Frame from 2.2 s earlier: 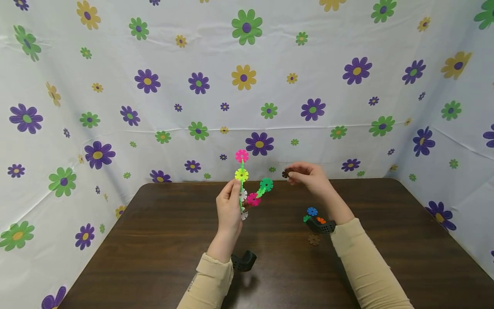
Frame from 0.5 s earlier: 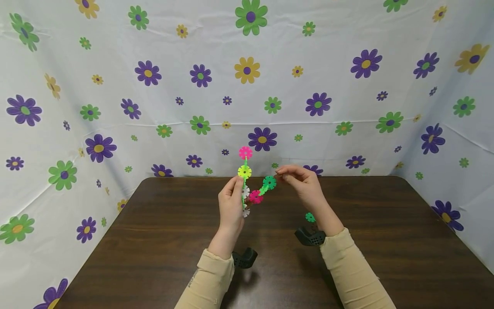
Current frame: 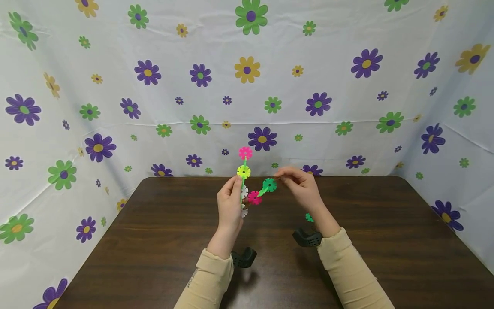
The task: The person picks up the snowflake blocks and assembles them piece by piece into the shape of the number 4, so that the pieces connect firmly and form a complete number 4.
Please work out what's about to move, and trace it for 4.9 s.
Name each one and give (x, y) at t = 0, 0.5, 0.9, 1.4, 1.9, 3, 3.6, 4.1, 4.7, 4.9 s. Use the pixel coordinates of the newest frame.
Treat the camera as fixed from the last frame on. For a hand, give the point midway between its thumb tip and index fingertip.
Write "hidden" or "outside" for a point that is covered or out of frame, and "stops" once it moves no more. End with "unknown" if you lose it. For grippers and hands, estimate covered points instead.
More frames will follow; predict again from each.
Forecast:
brown snowflake block: (277, 178) (275, 178) (274, 177) (273, 174) (271, 172) (270, 171) (271, 172) (273, 173) hidden hidden
blue snowflake block: (315, 209) (315, 209) (315, 209) (315, 209) (315, 209) (314, 209) (310, 195) (294, 168) (284, 172) (282, 174)
left hand: (242, 177) (239, 178) (241, 177) (238, 176) (234, 175) (233, 175) (235, 176) (237, 177) (250, 181) (251, 181)
right hand: (278, 178) (277, 178) (277, 179) (277, 173) (300, 188) (315, 209) (311, 195) (295, 167) (283, 170) (280, 172)

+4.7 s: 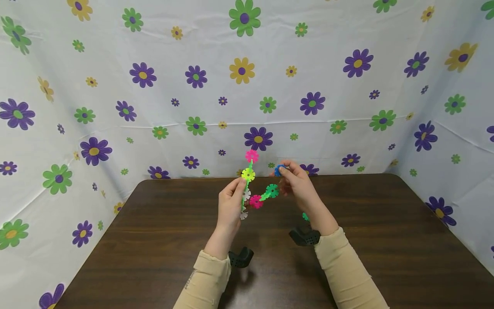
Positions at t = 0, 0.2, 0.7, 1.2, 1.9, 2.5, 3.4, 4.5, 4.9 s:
multicolored snowflake block assembly: (253, 190) (255, 192) (256, 192) (261, 184) (263, 178) (257, 180) (241, 173) stops
blue snowflake block: (279, 171) (278, 173) (278, 173) (286, 169) (289, 166) (282, 171) (278, 173) (279, 177) (279, 178)
left hand: (246, 180) (248, 181) (250, 182) (254, 182) (271, 188) (265, 186) (249, 179) stops
right hand: (279, 169) (276, 171) (276, 172) (284, 167) (288, 164) (280, 169) (278, 172) (284, 172) (301, 192)

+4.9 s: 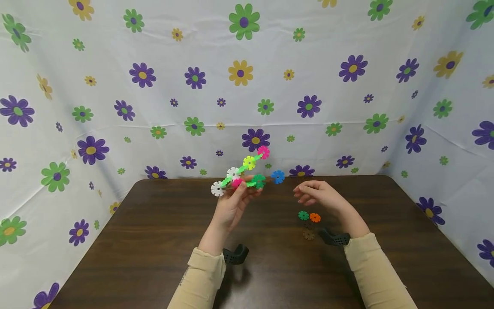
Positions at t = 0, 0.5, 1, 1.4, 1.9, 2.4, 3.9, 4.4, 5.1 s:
orange snowflake block: (315, 217) (315, 217) (314, 217) (314, 217) (315, 216) (316, 210) (267, 200) (267, 198) (271, 196)
right hand: (298, 191) (310, 213) (313, 218) (314, 220) (315, 220) (314, 215) (264, 203) stops

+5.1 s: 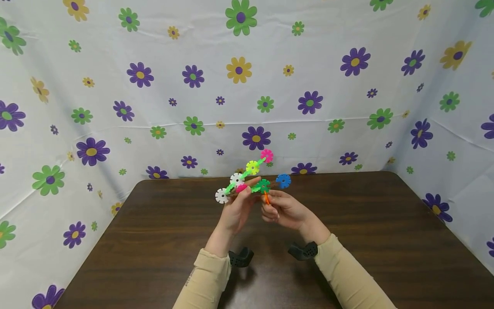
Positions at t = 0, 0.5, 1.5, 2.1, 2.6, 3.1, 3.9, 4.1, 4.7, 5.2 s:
multicolored snowflake block assembly: (245, 179) (244, 180) (245, 180) (247, 181) (248, 181) (248, 182) (247, 182) (249, 182) (256, 185) (254, 185)
brown snowflake block: (274, 184) (274, 184) (274, 187) (276, 189) (276, 190) (277, 190) (277, 189) (277, 189) (285, 194) (283, 193)
blue snowflake block: (284, 181) (283, 182) (283, 186) (286, 187) (286, 189) (287, 189) (286, 189) (286, 188) (294, 193) (293, 192)
orange snowflake block: (267, 197) (266, 198) (264, 200) (266, 201) (267, 203) (268, 203) (267, 202) (268, 202) (275, 206) (274, 204)
green snowflake block: (306, 214) (306, 214) (306, 214) (306, 214) (305, 214) (307, 214) (288, 211) (278, 215) (271, 218) (272, 217)
left hand: (255, 184) (256, 186) (255, 187) (257, 187) (258, 188) (259, 189) (258, 188) (259, 188) (268, 193) (266, 192)
right hand: (266, 202) (265, 200) (306, 197) (307, 212) (305, 216) (307, 216) (288, 215) (279, 219) (272, 222) (273, 221)

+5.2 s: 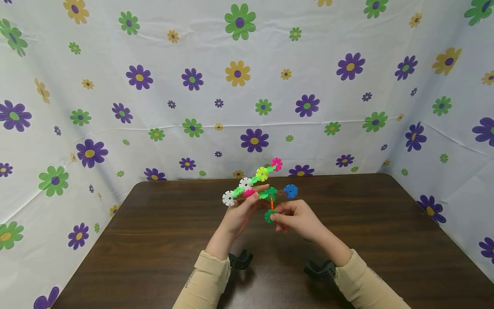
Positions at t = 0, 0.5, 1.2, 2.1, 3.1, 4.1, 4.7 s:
green snowflake block: (270, 216) (271, 215) (271, 215) (273, 214) (271, 209) (269, 205) (266, 204)
right hand: (272, 220) (272, 219) (272, 218) (275, 218) (274, 213) (283, 207) (307, 225)

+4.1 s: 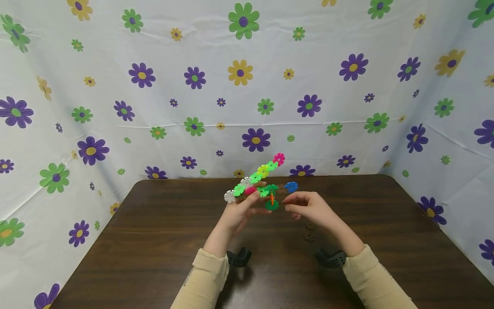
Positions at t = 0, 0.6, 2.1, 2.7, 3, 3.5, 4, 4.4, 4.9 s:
multicolored snowflake block assembly: (254, 182) (252, 180) (249, 181) stops
blue snowflake block: (291, 186) (289, 186) (286, 186) (285, 186) (285, 185) (283, 185) stops
green snowflake block: (272, 205) (269, 204) (266, 204) stops
brown snowflake block: (310, 227) (310, 227) (298, 209) (280, 171) (272, 174) (267, 176) (261, 180) (262, 185) (264, 183)
right hand: (285, 207) (308, 225) (298, 210) (283, 169) (273, 171) (267, 173) (261, 180) (260, 188) (262, 189)

